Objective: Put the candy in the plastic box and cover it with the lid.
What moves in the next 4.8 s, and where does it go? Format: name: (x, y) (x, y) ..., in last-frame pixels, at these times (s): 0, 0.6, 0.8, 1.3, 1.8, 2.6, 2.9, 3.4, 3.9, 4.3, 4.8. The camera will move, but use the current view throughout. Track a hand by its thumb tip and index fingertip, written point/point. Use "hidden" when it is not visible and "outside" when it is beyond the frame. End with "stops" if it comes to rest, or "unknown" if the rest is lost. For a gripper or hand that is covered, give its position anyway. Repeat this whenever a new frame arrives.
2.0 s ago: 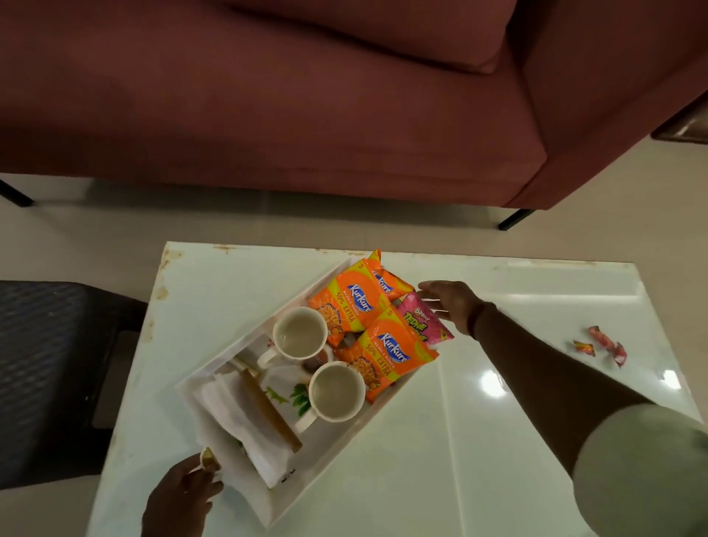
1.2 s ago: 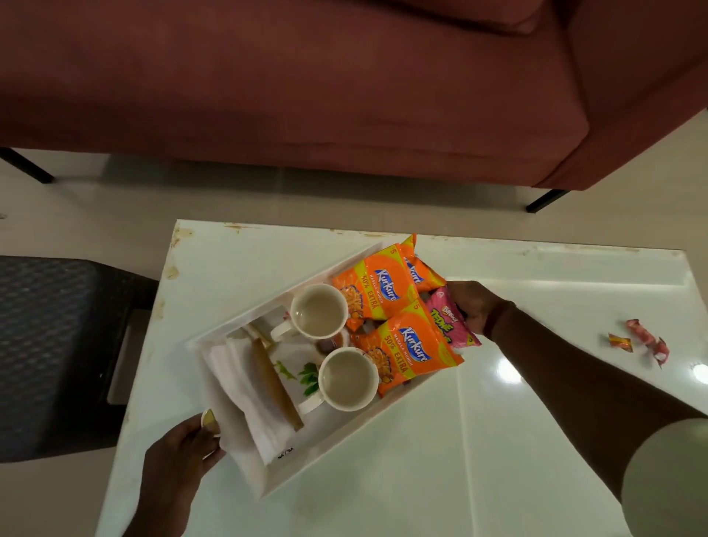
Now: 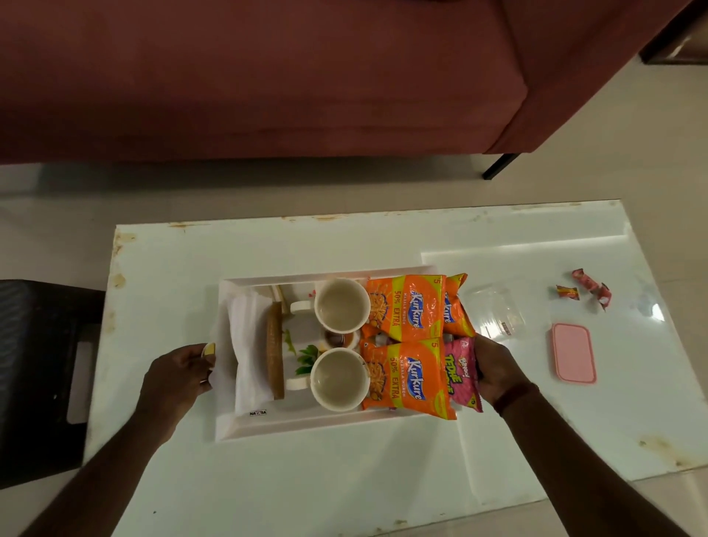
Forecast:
bunch of red and orange wrapped candies: (585, 288) (585, 288) (585, 288) (585, 288) (585, 288) (585, 288) (585, 288) (585, 288) (556, 288) (570, 286) (527, 305)
clear plastic box: (493, 312) (493, 312) (493, 312) (493, 312) (493, 312) (493, 312) (493, 312) (493, 312) (493, 312) (513, 306) hidden
left hand: (212, 359)/(218, 353) (210, 365)/(219, 356) (209, 364)/(218, 356) (210, 363)/(212, 358) (165, 360)/(173, 349) (542, 419)/(550, 408) (554, 354)/(549, 335) (545, 328)/(482, 283) (576, 336)/(502, 273) (566, 343)/(510, 276) (558, 334)/(513, 274)
right hand: (456, 327)/(441, 333) (454, 332)/(438, 337) (452, 332)/(435, 337) (443, 331)/(436, 339) (469, 336)/(464, 341) (603, 377)/(599, 367) (625, 347)/(618, 337) (578, 299)/(597, 262) (561, 294)/(555, 283) (571, 292)/(568, 288) (544, 310)/(531, 305)

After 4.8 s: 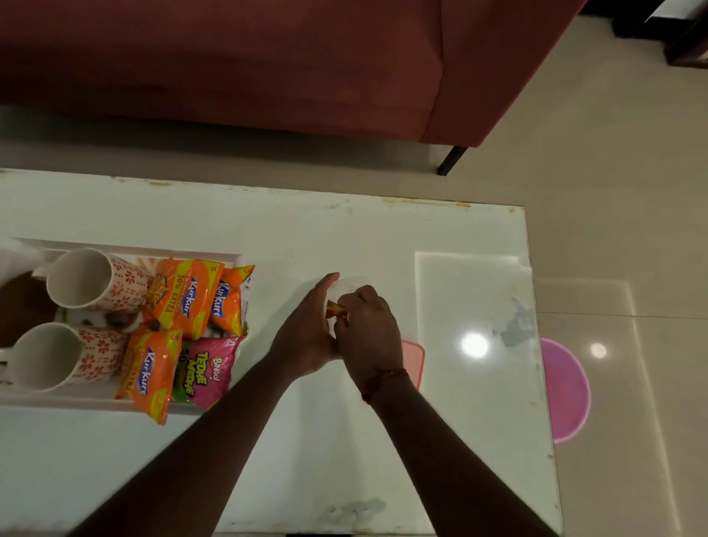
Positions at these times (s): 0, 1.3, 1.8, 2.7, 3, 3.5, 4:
bunch of red and orange wrapped candies: (335, 309) (351, 314) (351, 314) hidden hidden hidden hidden
pink plastic lid: (412, 363) (391, 362) (416, 340) (354, 311) stops
left hand: (364, 349)/(338, 273) (366, 354)/(344, 276) (366, 360)/(335, 266) (333, 310)/(323, 297) (333, 307)/(323, 294) (335, 314)/(329, 317) (340, 346)/(335, 343)
right hand: (348, 318)/(340, 310) (354, 373)/(413, 355) (419, 343)/(421, 341) (378, 302)/(378, 292) (377, 306)/(380, 297) (368, 307)/(370, 305) (371, 325)/(374, 322)

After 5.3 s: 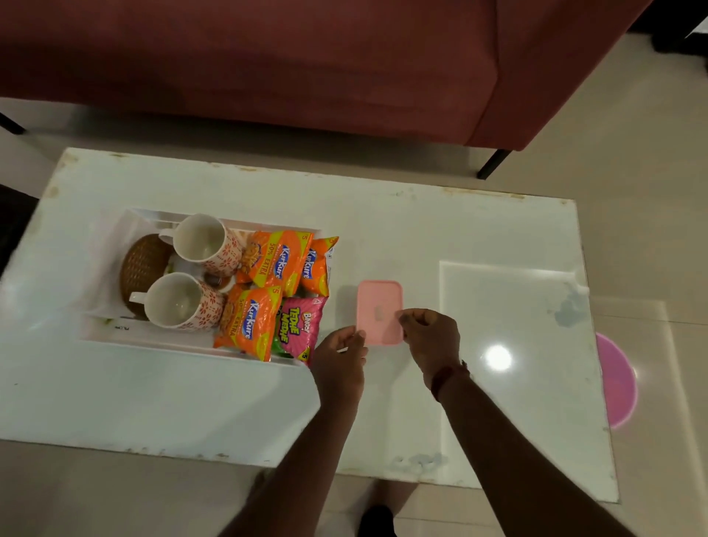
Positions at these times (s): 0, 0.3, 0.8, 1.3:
clear plastic box: (378, 314) (362, 319) (365, 319) (359, 320)
pink plastic lid: (379, 312) (362, 317) (366, 316) (359, 318)
left hand: (358, 332)/(356, 330) (339, 342)/(340, 337) (349, 335)/(344, 337) (346, 339)/(345, 345)
right hand: (401, 314)/(397, 318) (385, 319)/(380, 324) (388, 324)/(384, 322) (380, 318)/(378, 323)

